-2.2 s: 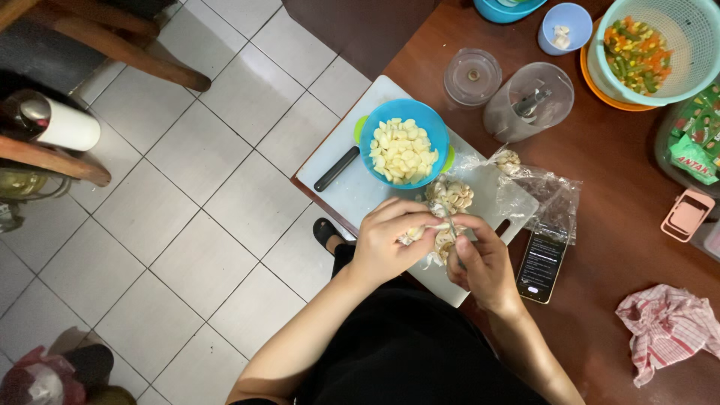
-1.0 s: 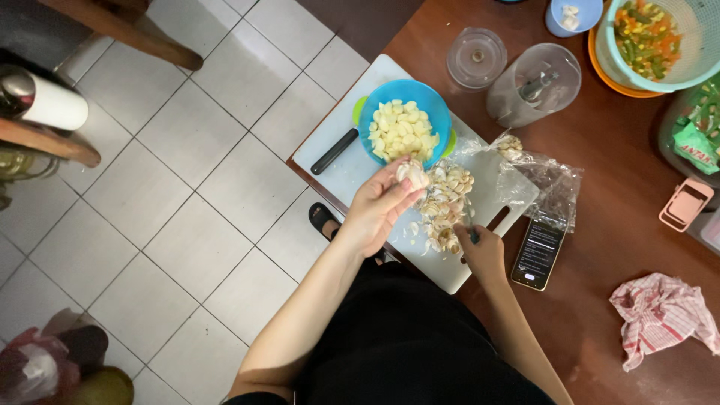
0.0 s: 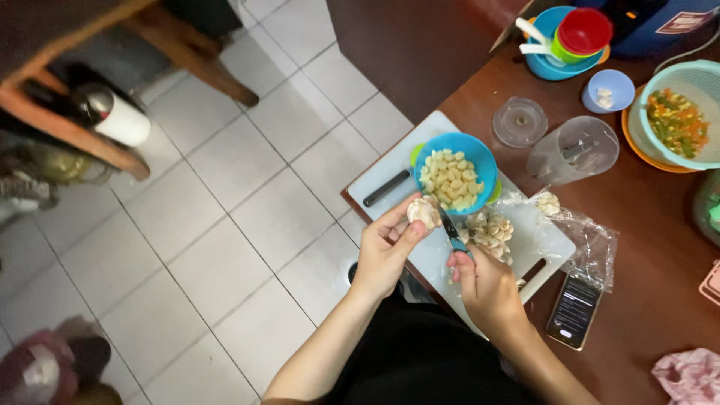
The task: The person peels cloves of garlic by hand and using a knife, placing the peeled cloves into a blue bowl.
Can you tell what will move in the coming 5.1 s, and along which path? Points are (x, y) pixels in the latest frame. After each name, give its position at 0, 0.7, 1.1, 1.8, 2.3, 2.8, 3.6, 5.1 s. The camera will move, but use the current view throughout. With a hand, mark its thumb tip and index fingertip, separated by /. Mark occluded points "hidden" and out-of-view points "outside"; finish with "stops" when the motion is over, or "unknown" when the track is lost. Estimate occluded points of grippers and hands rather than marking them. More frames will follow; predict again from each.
teal-handled paring knife: (451, 231) (428, 221) (435, 193) (452, 187) (455, 191) (487, 182) (512, 184) (502, 232)
partly peeled garlic bulb: (423, 213) (405, 189) (390, 180) (414, 188) (428, 195) (436, 180) (429, 179) (440, 180)
left hand: (420, 224)/(421, 195) (400, 199)/(412, 172) (376, 178)/(397, 170) (408, 196)/(422, 176) (421, 201)/(431, 186) (433, 192)/(437, 164) (426, 196)/(428, 162) (454, 175)/(454, 177)
right hand: (457, 255)/(454, 262) (424, 241)/(434, 241) (423, 212)/(417, 207) (429, 201)/(431, 186) (445, 200)/(446, 179) (460, 195)/(466, 192) (472, 200)/(474, 196) (488, 250)/(489, 245)

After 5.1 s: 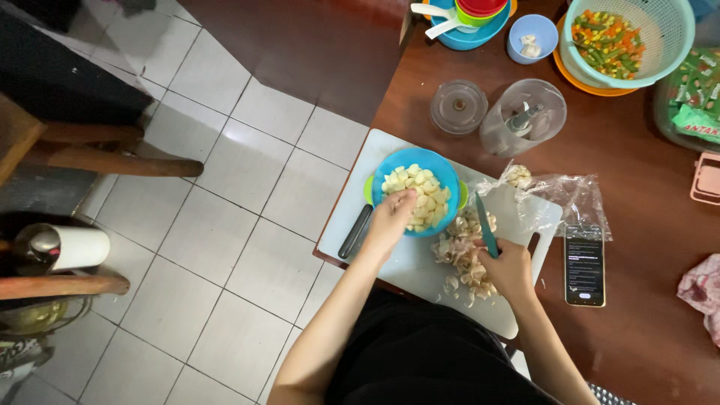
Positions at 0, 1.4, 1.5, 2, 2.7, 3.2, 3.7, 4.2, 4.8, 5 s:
teal-handled paring knife: (485, 225) (467, 223) (455, 231) (442, 205) (449, 181) (433, 200) (450, 186) (451, 182) (451, 189) (453, 182)
partly peeled garlic bulb: (403, 202) (406, 224) (408, 227) (414, 235) (409, 225) (407, 236) (407, 226) (405, 227) (395, 226) (398, 234)
left hand: (414, 194)/(416, 192) (393, 225)/(404, 207) (396, 226)/(407, 208) (412, 236)/(423, 213) (404, 231)/(408, 208) (411, 227)/(408, 220) (415, 224)/(417, 224) (420, 226)/(417, 225) (408, 226)/(410, 227) (403, 218)/(402, 217)
right hand: (479, 249)/(478, 242) (435, 252)/(439, 229) (432, 239)/(431, 222) (435, 234)/(442, 224) (429, 218)/(429, 212) (425, 231)/(432, 222) (433, 218)/(439, 217) (435, 216)/(438, 214) (440, 221)/(447, 218) (434, 213)/(447, 204)

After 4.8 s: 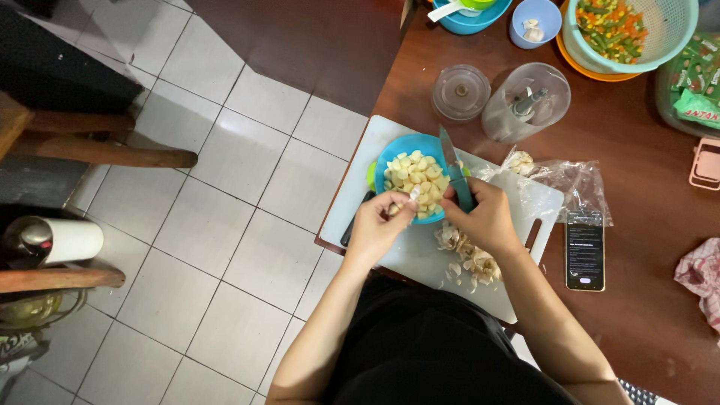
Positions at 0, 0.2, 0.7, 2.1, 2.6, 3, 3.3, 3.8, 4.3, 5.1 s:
teal-handled paring knife: (454, 171) (457, 164) (422, 214) (507, 243) (506, 256) (513, 225) (489, 208) (436, 216) (424, 196) (459, 177)
partly peeled garlic bulb: (398, 208) (401, 216) (389, 219) (472, 270) (485, 270) (465, 259) (454, 251) (386, 246) (365, 243) (368, 233)
small garlic clove: hidden hidden hidden hidden hidden hidden hidden (414, 236) (395, 227) (408, 217)
left hand: (411, 208)/(413, 208) (406, 200)/(406, 200) (391, 217)/(388, 218) (463, 261)/(459, 258) (476, 264)/(471, 268) (467, 256)/(460, 258) (452, 259)/(443, 258) (377, 240)/(367, 246) (387, 232)/(389, 225) (395, 226)/(392, 223)
right hand: (444, 203)/(450, 199) (437, 195)/(450, 187) (401, 239)/(413, 225) (496, 264)/(492, 258) (497, 260)/(499, 253) (505, 248)/(501, 260) (473, 245)/(469, 237) (426, 235)/(425, 227) (400, 225)/(404, 225) (418, 218)/(421, 212)

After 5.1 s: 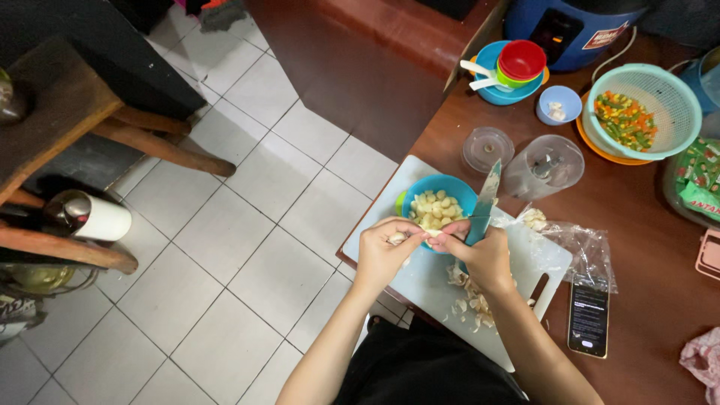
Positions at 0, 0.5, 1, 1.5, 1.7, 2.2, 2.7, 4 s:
teal-handled paring knife: (483, 208) (486, 217) (484, 204) (484, 260) (493, 255) (481, 253) (472, 246) (456, 244)
partly peeled garlic bulb: (397, 239) (408, 248) (421, 262) (452, 271) (454, 262) (443, 259) (440, 253) (428, 242)
left hand: (422, 236)/(419, 234) (430, 245)/(426, 243) (441, 258)/(441, 260) (455, 272)/(455, 251) (454, 266)/(450, 250) (443, 265)/(443, 249) (429, 253)/(441, 250) (413, 241)/(429, 241)
right hand: (441, 236)/(443, 233) (449, 239)/(450, 237) (462, 222)/(461, 213) (463, 286)/(467, 270) (466, 273)/(467, 262) (454, 275)/(459, 268) (469, 262)/(463, 244) (448, 242)/(448, 232)

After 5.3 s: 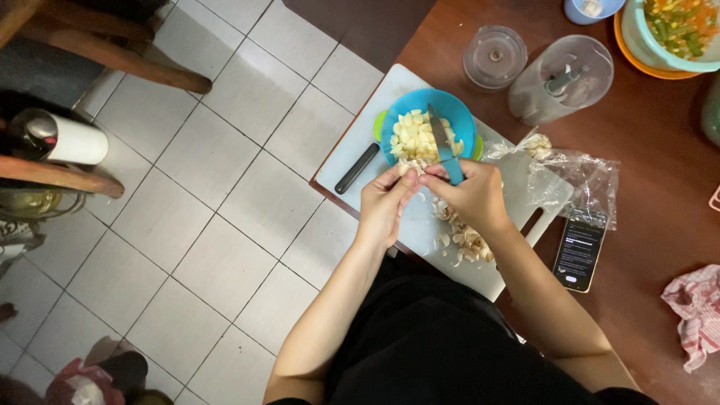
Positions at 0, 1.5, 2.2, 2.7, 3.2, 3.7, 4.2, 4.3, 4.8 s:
teal-handled paring knife: (446, 151) (482, 166) (480, 158) (502, 181) (450, 210) (444, 206) (461, 196) stops
partly peeled garlic bulb: (411, 169) (418, 192) (422, 199) (408, 190) (423, 213) (419, 219) (417, 206) (432, 217) (436, 217)
left hand: (411, 173)/(417, 165) (438, 188)/(432, 181) (442, 198)/(440, 194) (432, 188)/(429, 182) (442, 205)/(434, 200) (438, 211)/(429, 207) (439, 202)/(437, 197) (441, 198)/(442, 194) (442, 190)/(453, 187)
right hand: (427, 179)/(433, 170) (453, 178)/(455, 180) (450, 173)/(456, 174) (463, 201)/(468, 203) (461, 228)/(467, 189) (448, 226)/(453, 193) (479, 200)/(461, 211) (479, 195)/(451, 197) (482, 204)/(461, 212)

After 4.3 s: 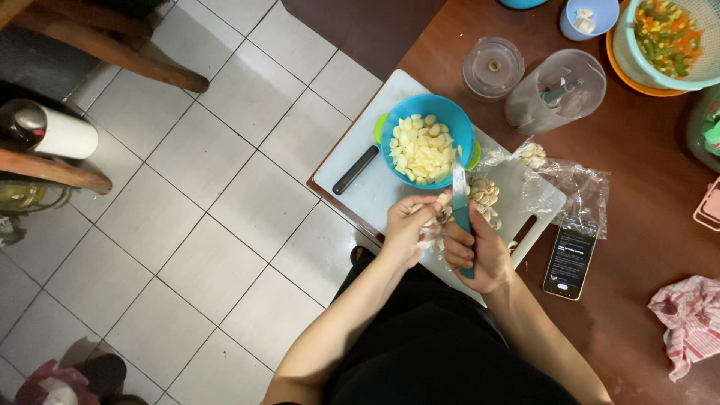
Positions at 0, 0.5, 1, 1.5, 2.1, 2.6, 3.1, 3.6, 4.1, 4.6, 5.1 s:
teal-handled paring knife: (460, 205) (462, 204) (464, 202) (477, 212) (450, 207) (464, 221) (480, 227) (479, 204) (442, 200) (436, 196) (492, 181)
partly peeled garlic bulb: (428, 223) (432, 222) (422, 205) (412, 199) (420, 209) (415, 179) (429, 184) (426, 187) (415, 179) (415, 183) (422, 180)
small garlic clove: (443, 199) (446, 195) (442, 194) (432, 189) hidden hidden hidden hidden hidden hidden hidden
left hand: (437, 204)/(438, 200) (439, 196)/(449, 193) (442, 200)/(448, 192) (430, 199)/(436, 188) (437, 208)/(443, 204) (404, 164)/(422, 159) (422, 184)/(430, 171) (417, 189)/(428, 180) (411, 182)/(416, 169) (422, 197)/(417, 174) (419, 189)/(426, 178)
right hand: (474, 201)/(447, 202) (477, 210)/(457, 217) (481, 206)/(458, 214) (491, 209)/(466, 185) (453, 224)/(453, 196) (465, 241)/(467, 240) (463, 235)/(487, 255) (481, 229)/(470, 232) (451, 225)/(449, 237) (442, 222)/(447, 228) (450, 200)/(457, 181)

